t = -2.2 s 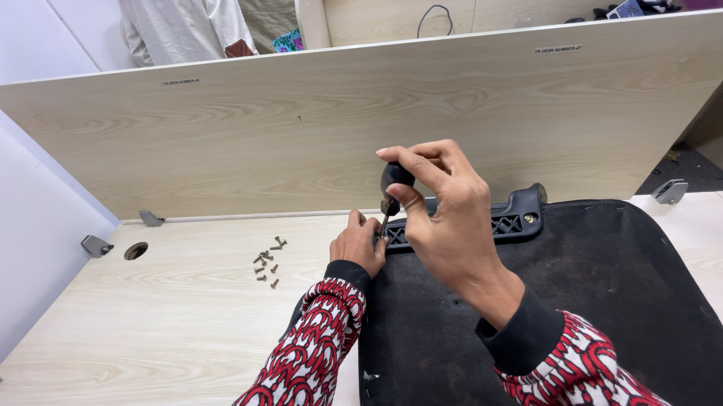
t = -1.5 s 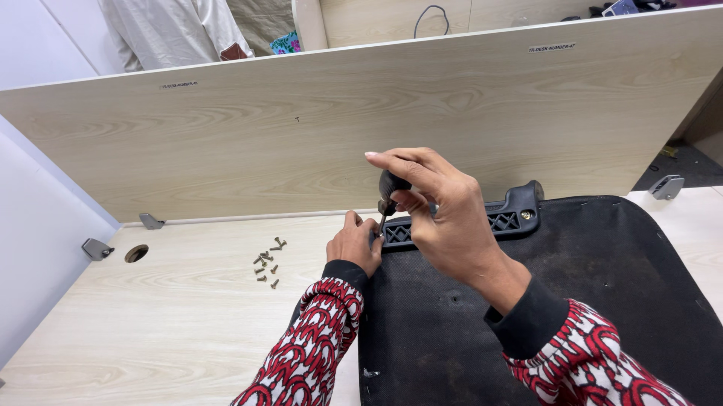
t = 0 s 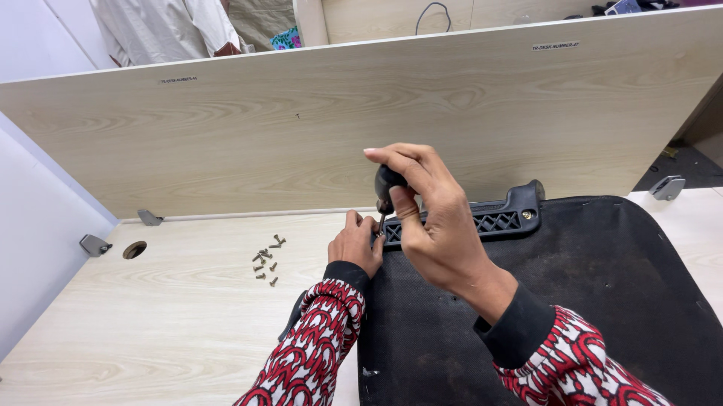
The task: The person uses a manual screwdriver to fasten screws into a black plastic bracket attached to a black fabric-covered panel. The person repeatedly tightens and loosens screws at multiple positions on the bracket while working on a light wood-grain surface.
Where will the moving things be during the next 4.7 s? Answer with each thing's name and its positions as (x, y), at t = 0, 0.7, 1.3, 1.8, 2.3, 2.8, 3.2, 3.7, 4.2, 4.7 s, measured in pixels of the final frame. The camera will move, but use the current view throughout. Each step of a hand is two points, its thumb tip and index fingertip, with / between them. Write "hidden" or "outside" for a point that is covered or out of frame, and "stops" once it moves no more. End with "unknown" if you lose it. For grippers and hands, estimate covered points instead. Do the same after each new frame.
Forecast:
long black-handled screwdriver: (386, 197) (402, 202) (399, 193) (390, 192) (389, 201) (389, 199) (395, 201) (390, 200) (388, 199) (377, 204)
right hand: (395, 190)/(370, 152) (379, 207)/(393, 169) (388, 188)/(392, 149) (403, 184)/(365, 146) (375, 188)/(365, 163) (406, 192)/(360, 163) (387, 187)/(371, 160) (377, 185)/(379, 159) (388, 184)/(370, 153) (385, 192)/(350, 157)

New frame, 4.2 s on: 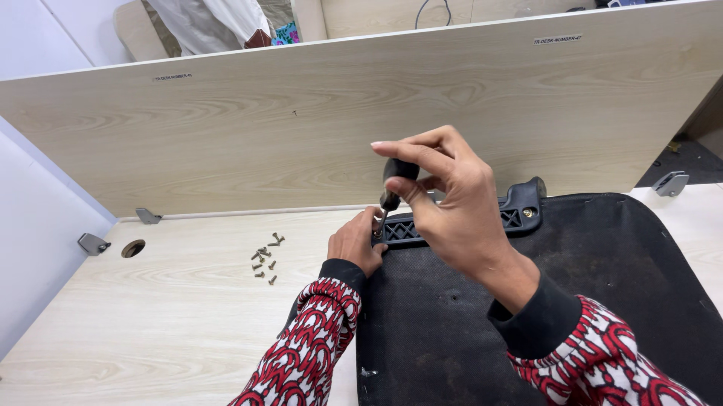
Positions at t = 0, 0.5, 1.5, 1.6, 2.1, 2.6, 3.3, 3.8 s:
long black-handled screwdriver: (391, 196) (379, 201) (394, 190) (393, 190) (396, 194) (394, 203) (407, 198) (403, 198)
right hand: (391, 181)/(373, 148) (388, 189)/(352, 153) (410, 170)/(386, 132) (408, 166)/(384, 134) (411, 179)/(382, 143) (391, 138)/(394, 189) (420, 113)/(416, 168) (452, 112)/(417, 162)

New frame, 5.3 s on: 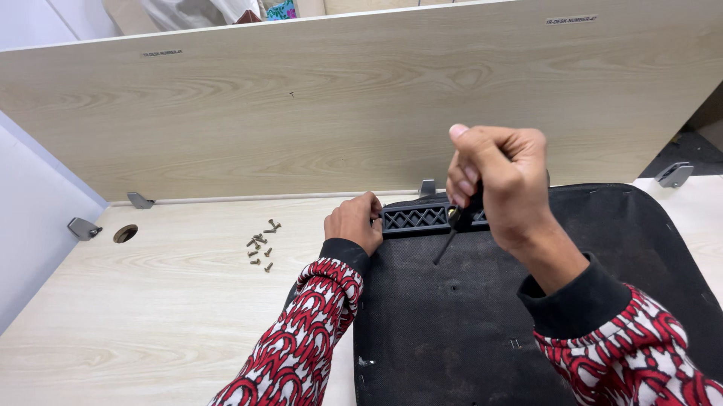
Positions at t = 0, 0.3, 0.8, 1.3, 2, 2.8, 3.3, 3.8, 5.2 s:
long black-handled screwdriver: (463, 215) (464, 235) (465, 233) (462, 234) (457, 234) (445, 238) (458, 230) (446, 198) (403, 186)
right hand: (459, 132)/(475, 183) (445, 165)/(459, 216) (443, 164)/(455, 216) (440, 167)/(454, 217) (432, 172)/(446, 221) (416, 180)/(430, 231) (450, 163)/(451, 201) (448, 164)/(465, 137) (390, 179)/(413, 141)

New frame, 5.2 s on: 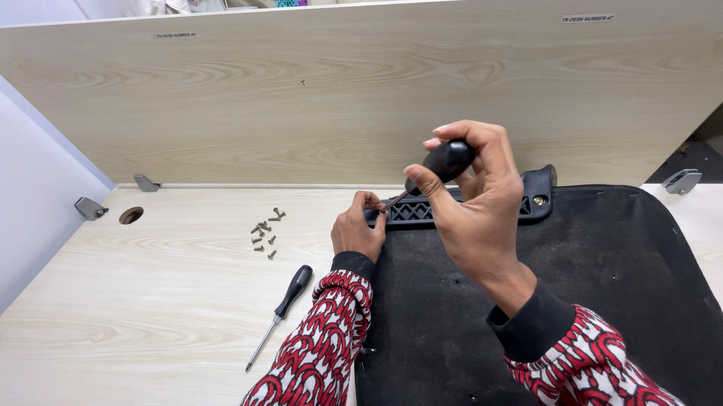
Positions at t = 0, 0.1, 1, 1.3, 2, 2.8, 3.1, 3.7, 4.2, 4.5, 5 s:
long black-handled screwdriver: (420, 180) (414, 183) (431, 174) (468, 184) (447, 185) (448, 184) (448, 186) (447, 187) (442, 187) (438, 197) (433, 200)
left hand: (384, 214)/(375, 205) (384, 215)/(375, 205) (392, 205)/(379, 206) (404, 210)/(389, 207) (399, 203)/(386, 203) (399, 204)/(384, 207) (395, 210)/(390, 207) (390, 212)/(386, 209) (389, 215)/(386, 209) (388, 218)/(383, 216) (383, 215)/(385, 214)
right hand: (407, 172)/(433, 135) (396, 179)/(418, 134) (428, 164)/(453, 119) (453, 161)/(480, 117) (421, 174)/(438, 134) (424, 173)/(443, 133) (423, 174)/(444, 133) (422, 178)/(440, 137) (420, 178)/(440, 135) (422, 181)/(447, 141) (419, 184)/(444, 143)

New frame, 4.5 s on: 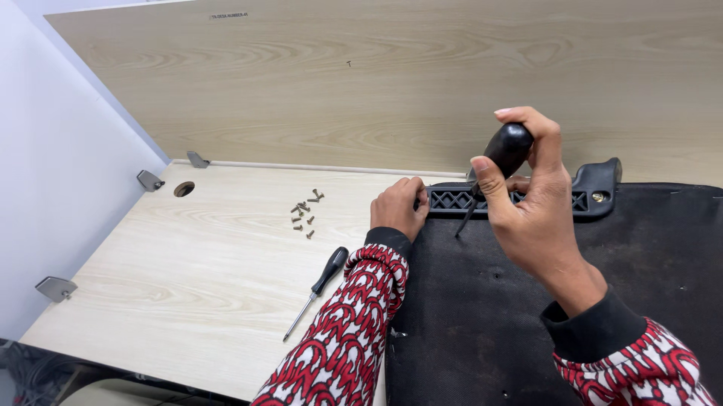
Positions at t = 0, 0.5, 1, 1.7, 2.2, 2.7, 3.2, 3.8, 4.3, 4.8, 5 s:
long black-handled screwdriver: (486, 179) (480, 182) (479, 182) (488, 180) (487, 180) (491, 184) (486, 187) (512, 189) stops
left hand: (424, 200)/(419, 198) (419, 196)/(421, 196) (427, 192)/(417, 190) (425, 196)/(421, 191) (419, 196)/(417, 192) (424, 188)/(411, 191) (421, 181)/(411, 186) (417, 200)/(406, 185) (420, 180)/(403, 196) (422, 187)/(405, 200) (417, 183)/(406, 194)
right hand: (470, 160)/(502, 119) (466, 163)/(498, 121) (460, 169)/(494, 126) (473, 164)/(507, 123) (472, 164)/(508, 122) (477, 165)/(511, 124) (469, 170)/(495, 129) (499, 172)/(531, 131) (503, 168)/(538, 126) (502, 170)/(537, 128) (499, 171)/(532, 130)

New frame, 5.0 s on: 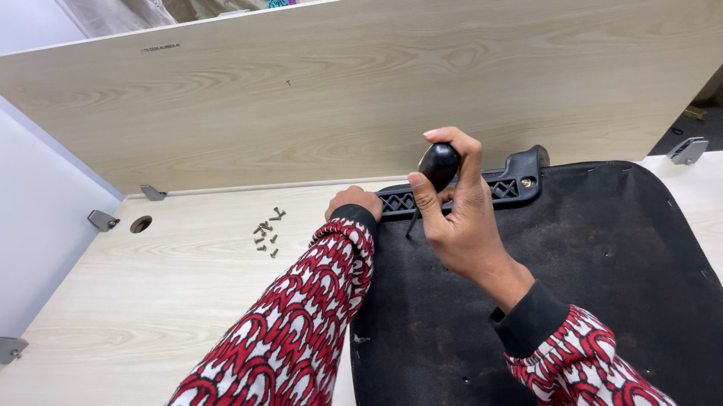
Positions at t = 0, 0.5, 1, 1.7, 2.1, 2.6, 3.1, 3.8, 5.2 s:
long black-handled screwdriver: (426, 189) (426, 192) (427, 190) (431, 194) (448, 213) (445, 288) (444, 290) (369, 333) (311, 338)
small metal screw: hidden hidden (371, 205) (373, 210) (375, 214) (374, 211) (373, 208) (314, 274) (265, 298)
left hand: (370, 195)/(362, 207) (370, 208)/(369, 204) (377, 204)/(363, 203) (374, 215)/(370, 212) (386, 214)/(369, 211) (380, 212)/(375, 210) (380, 204)/(375, 210) (303, 283)/(303, 277) (266, 305)/(264, 301)
right hand: (411, 178)/(432, 139) (411, 181)/(432, 143) (414, 178)/(440, 140) (425, 167)/(449, 132) (425, 154)/(434, 131) (408, 239)/(412, 229) (407, 243)/(411, 231) (301, 282)/(304, 280) (270, 300)/(285, 303)

